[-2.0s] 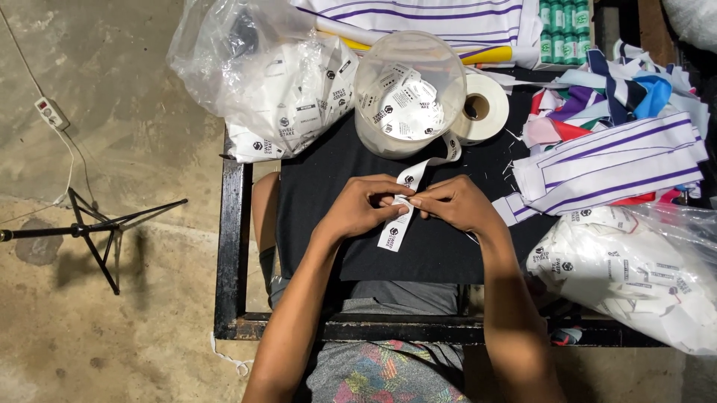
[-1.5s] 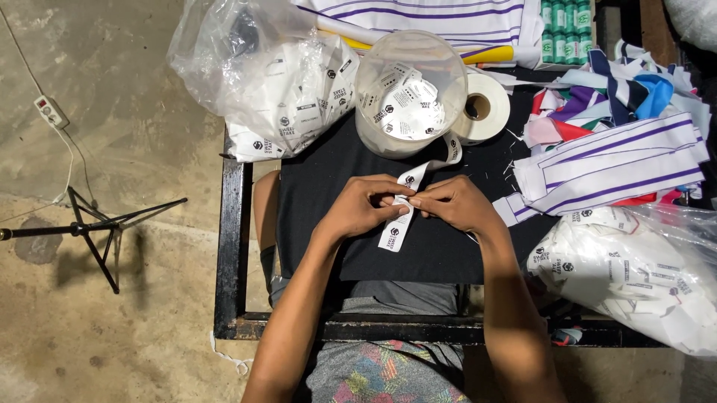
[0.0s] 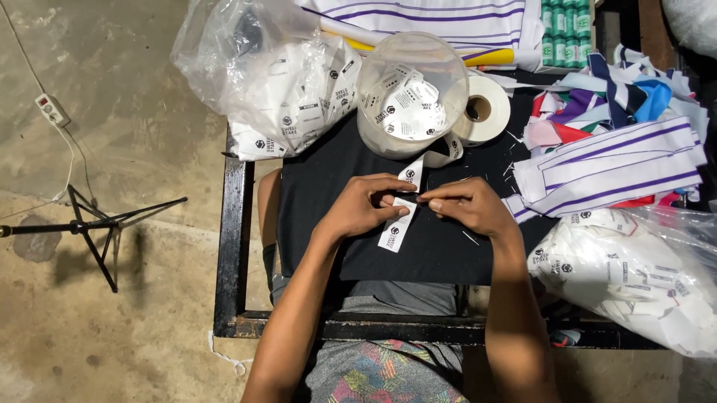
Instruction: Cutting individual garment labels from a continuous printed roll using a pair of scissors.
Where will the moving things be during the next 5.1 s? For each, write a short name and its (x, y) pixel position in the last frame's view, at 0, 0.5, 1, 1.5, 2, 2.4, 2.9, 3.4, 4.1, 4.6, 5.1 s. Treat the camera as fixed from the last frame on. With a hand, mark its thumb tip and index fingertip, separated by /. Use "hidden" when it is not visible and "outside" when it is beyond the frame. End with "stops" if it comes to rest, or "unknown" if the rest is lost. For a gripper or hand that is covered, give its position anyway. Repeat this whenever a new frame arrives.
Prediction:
small thread snips scissors: (427, 200) (448, 188) (443, 179) (439, 181) (434, 194) (440, 198) (479, 169) (504, 154) (439, 190) (426, 191) (427, 194)
continuous printed label strip: (411, 175) (410, 180) (426, 192) (426, 198) (419, 205) (417, 185) (411, 191) (422, 203) (400, 187) stops
single white garment label: (395, 228) (396, 229) (407, 227) (417, 105) hidden hidden hidden hidden hidden hidden hidden
left hand: (407, 213)/(414, 189) (403, 213)/(410, 195) (410, 215)/(416, 200) (395, 73)/(422, 84) (424, 87)/(433, 81) (400, 180)/(407, 192) (402, 204)/(393, 209) (402, 239)/(396, 238) (403, 198)/(408, 177) (397, 193)/(404, 165) (403, 195)/(410, 166)
right hand: (429, 205)/(418, 198) (423, 186)/(424, 181) (422, 189)/(426, 186) (418, 188)/(426, 191) (413, 203)/(425, 206) (414, 214)/(418, 212) (450, 168)/(445, 167) (486, 154)/(490, 140) (426, 199)/(419, 189) (430, 190)/(416, 186) (421, 199)/(412, 187)

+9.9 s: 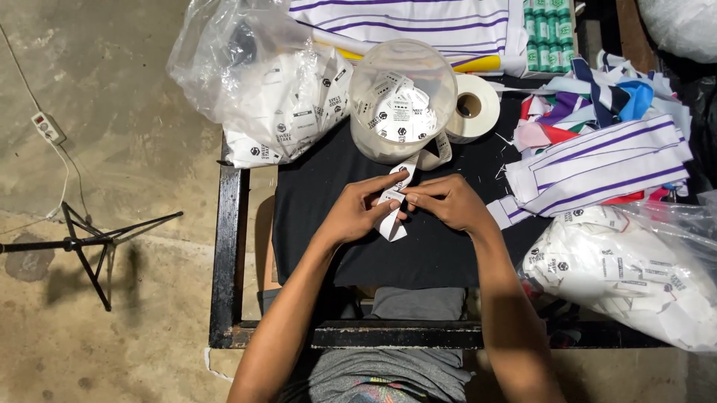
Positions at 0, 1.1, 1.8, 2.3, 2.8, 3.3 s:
small thread snips scissors: (414, 195) (415, 196) (416, 196) (419, 194) (445, 177) (449, 173)
continuous printed label strip: (394, 193) (400, 192) (402, 193) (401, 189) (415, 189) (417, 185)
left hand: (399, 205)/(408, 174) (403, 208)/(411, 175) (405, 209)/(413, 178) (404, 209)/(409, 174) (414, 217)/(422, 186) (407, 215)/(415, 184)
right hand: (408, 197)/(398, 191) (410, 197)/(398, 192) (411, 198)/(398, 193) (418, 197)/(404, 190) (417, 177)/(432, 193) (421, 170)/(435, 192)

